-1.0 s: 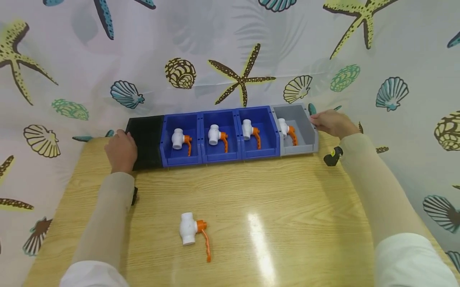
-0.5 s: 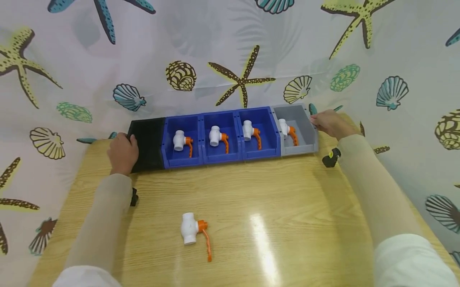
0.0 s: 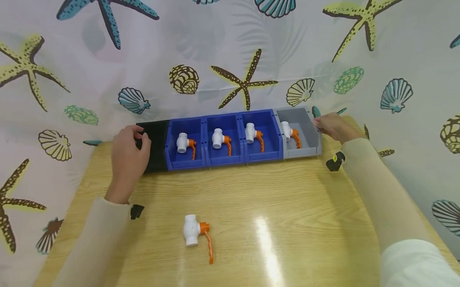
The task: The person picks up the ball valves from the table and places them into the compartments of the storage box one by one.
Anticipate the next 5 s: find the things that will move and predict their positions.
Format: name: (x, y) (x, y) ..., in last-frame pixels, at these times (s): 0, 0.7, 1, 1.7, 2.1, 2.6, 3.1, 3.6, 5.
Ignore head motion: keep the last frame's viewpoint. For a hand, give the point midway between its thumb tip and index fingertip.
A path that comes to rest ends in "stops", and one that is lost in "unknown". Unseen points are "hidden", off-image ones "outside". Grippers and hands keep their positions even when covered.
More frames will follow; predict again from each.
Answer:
white ball valve with orange handle: (195, 230) (195, 230) (195, 230) (195, 228) (193, 223) (192, 219) (184, 215) (158, 198) (143, 140)
left hand: (149, 133) (188, 218) (204, 246) (211, 246) (201, 240) (193, 237) (187, 235) (163, 219) (153, 157)

